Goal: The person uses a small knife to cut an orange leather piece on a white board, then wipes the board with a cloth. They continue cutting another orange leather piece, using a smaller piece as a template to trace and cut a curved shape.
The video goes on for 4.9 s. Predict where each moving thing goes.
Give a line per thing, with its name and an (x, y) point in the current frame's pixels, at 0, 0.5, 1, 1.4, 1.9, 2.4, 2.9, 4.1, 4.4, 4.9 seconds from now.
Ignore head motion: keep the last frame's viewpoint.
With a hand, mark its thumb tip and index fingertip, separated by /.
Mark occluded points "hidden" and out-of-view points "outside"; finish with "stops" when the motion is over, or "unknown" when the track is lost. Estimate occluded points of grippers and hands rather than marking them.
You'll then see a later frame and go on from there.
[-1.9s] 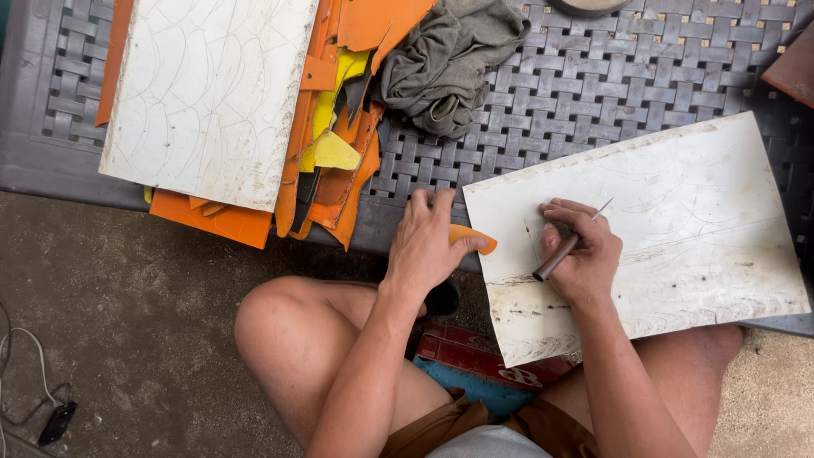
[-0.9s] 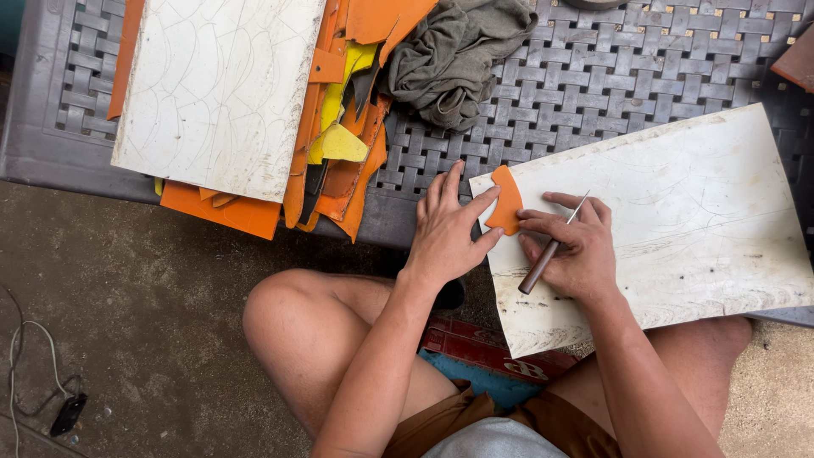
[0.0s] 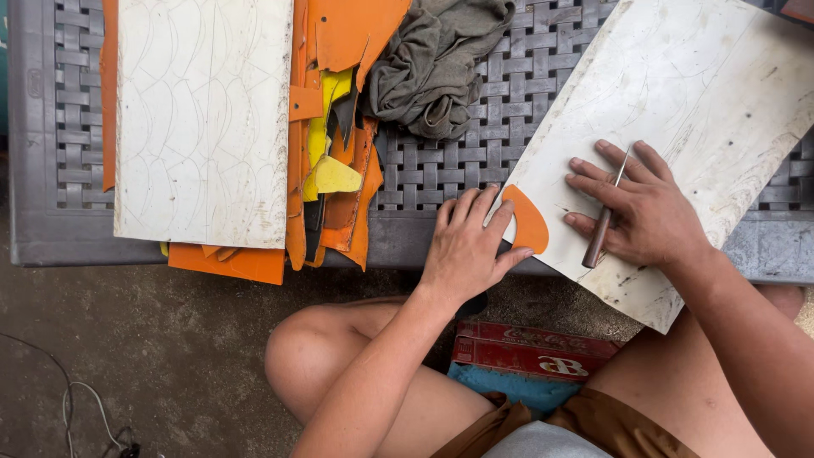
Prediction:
small curved orange template: (527, 220) (529, 224) (535, 266) hidden hidden hidden (546, 329) (520, 204) stops
stained white board: (674, 146) (651, 119) (701, 112) (644, 152) (650, 172) (688, 84) (684, 137) (648, 153) stops
brown-handled pointed scribing knife: (604, 219) (573, 256) (623, 241) (587, 232) (666, 245) (666, 252) (644, 251) (569, 244) stops
left hand: (528, 253)/(507, 199) (527, 274)/(525, 194) (536, 199)/(526, 204) (495, 322)/(479, 326) (544, 286)/(523, 280) (553, 271)/(541, 272) (550, 309)/(556, 296) (536, 240)/(514, 207) (530, 235)/(515, 204) (504, 225)/(513, 206)
right hand: (565, 222)/(571, 179) (542, 264)/(544, 221) (580, 220)/(590, 182) (557, 219)/(569, 200) (627, 223)/(636, 205) (636, 216)/(644, 208) (612, 236)/(624, 206) (532, 253)/(533, 207) (530, 250)/(532, 206) (534, 256)/(533, 214)

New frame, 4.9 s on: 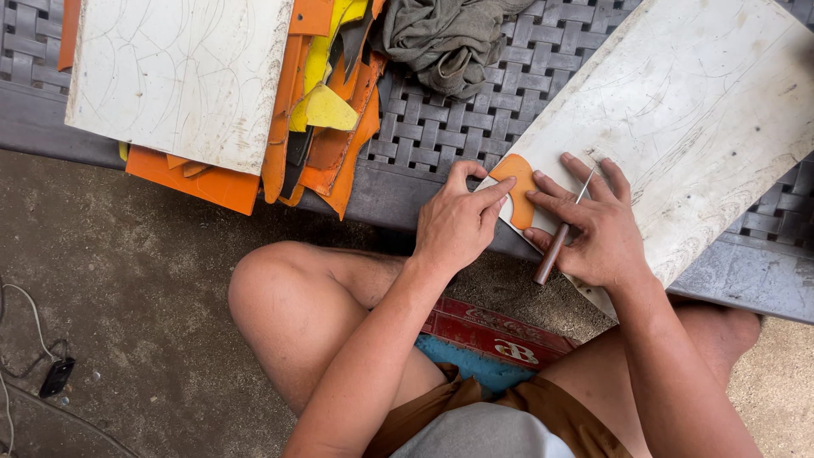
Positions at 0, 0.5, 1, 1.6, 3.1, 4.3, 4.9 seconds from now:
small curved orange template: (516, 186) (516, 187) (516, 189) (519, 184) (516, 176) (511, 169) (515, 190)
brown-handled pointed scribing knife: (561, 235) (560, 236) (560, 238) (566, 234) (602, 292) (626, 286) (584, 131)
left hand: (498, 203)/(510, 186) (510, 209)/(510, 187) (511, 212)/(510, 189) (505, 216)/(514, 182) (515, 209)/(509, 217) (533, 216)/(531, 215) (549, 229)/(539, 218)
right hand: (523, 239)/(530, 196) (521, 240)/(531, 200) (520, 241)/(532, 202) (531, 239)/(539, 198) (569, 247)/(548, 256) (608, 240)/(592, 233) (518, 153)/(534, 162)

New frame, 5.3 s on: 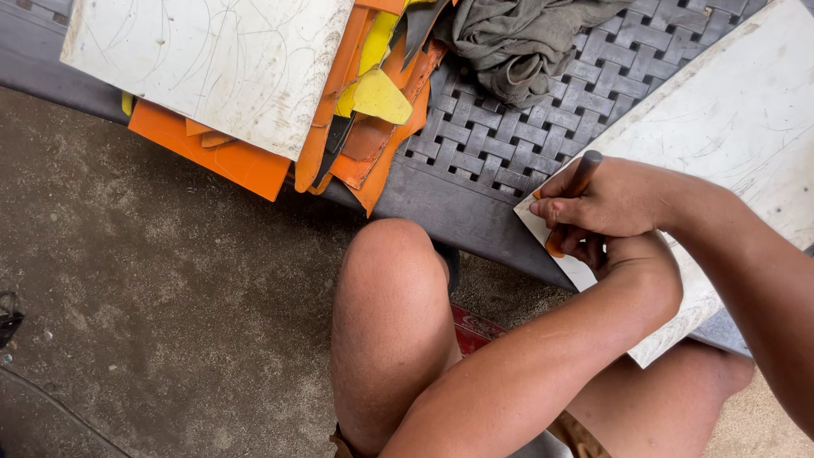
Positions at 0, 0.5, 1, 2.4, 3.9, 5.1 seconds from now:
small curved orange template: (553, 239) (554, 245) (560, 222) (568, 203) (600, 250) (599, 248)
brown-handled pointed scribing knife: (576, 184) (572, 191) (589, 146) (786, 292) (641, 307) (640, 310)
left hand: (592, 259)/(583, 244) (592, 264)/(584, 246) (587, 261)/(579, 241) (584, 281)/(571, 242) (594, 267)/(583, 232) (583, 269)/(594, 243)
right hand: (534, 207)/(547, 225) (527, 214)/(550, 231) (541, 164)/(546, 171) (746, 258)/(741, 249) (594, 301)/(619, 262) (595, 295)/(614, 274)

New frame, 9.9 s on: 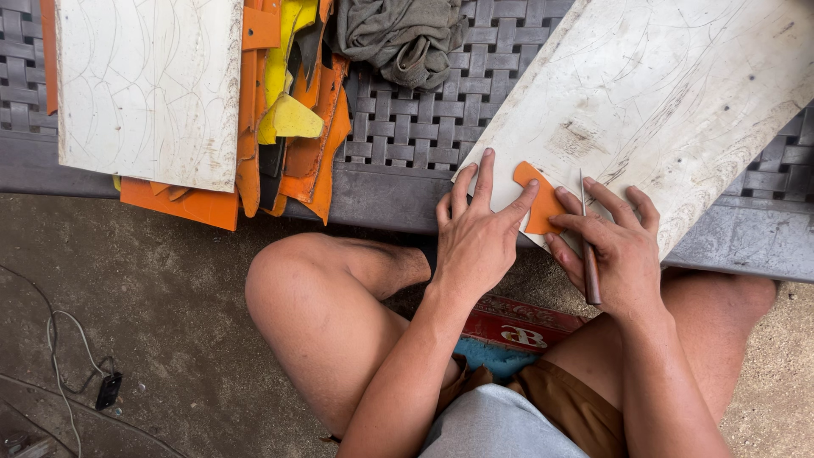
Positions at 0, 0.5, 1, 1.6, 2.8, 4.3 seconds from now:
small curved orange template: (539, 200) (540, 201) (538, 200) (538, 198) (545, 196) (517, 173)
brown-handled pointed scribing knife: (589, 251) (589, 252) (587, 250) (585, 249) (613, 168) (609, 299)
left hand: (520, 221)/(538, 192) (528, 220)/(537, 191) (528, 220)/(536, 191) (532, 224)/(533, 188) (525, 229)/(528, 189) (544, 220)/(544, 226)
right hand: (547, 240)/(556, 222) (545, 242)/(556, 223) (545, 241)/(556, 222) (541, 241)/(553, 219) (566, 144)/(552, 162) (583, 253)/(581, 258)

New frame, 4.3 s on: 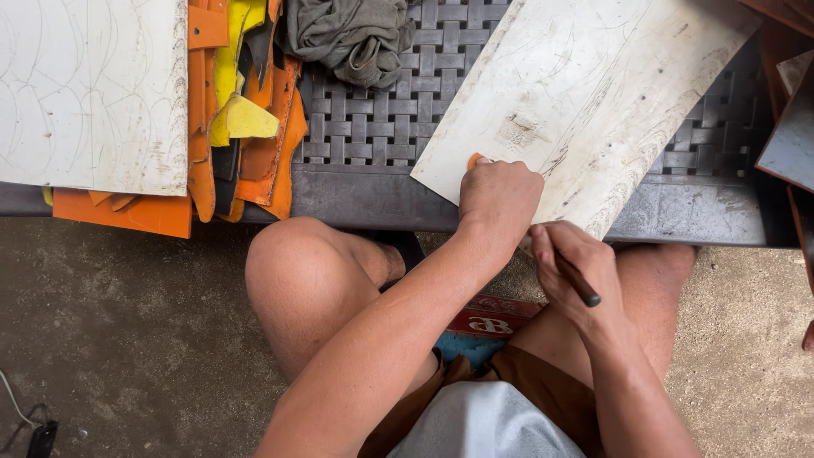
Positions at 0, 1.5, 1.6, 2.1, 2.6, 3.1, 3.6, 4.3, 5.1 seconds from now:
small curved orange template: (477, 162) (497, 212) (495, 202) (494, 199) (495, 197) (490, 195) (484, 193) (527, 227) (542, 207)
brown-handled pointed scribing knife: (568, 272) (478, 174) (475, 127) (477, 103) (501, 94) (541, 92) (621, 243) (635, 240) (603, 248)
left hand: (504, 206)/(505, 211) (529, 240)/(517, 224) (529, 240)/(516, 224) (527, 240)/(512, 223) (518, 246)/(509, 224) (518, 246)/(511, 220) (504, 218)/(470, 189) (491, 217)/(504, 209) (547, 234)/(528, 197)
right hand: (543, 230)/(541, 237) (441, 174)/(478, 176) (440, 158)/(472, 163) (447, 132)/(461, 147) (461, 116)/(480, 141) (500, 100)/(508, 132) (613, 202)/(603, 205) (634, 213)/(606, 194) (559, 257)/(560, 209)

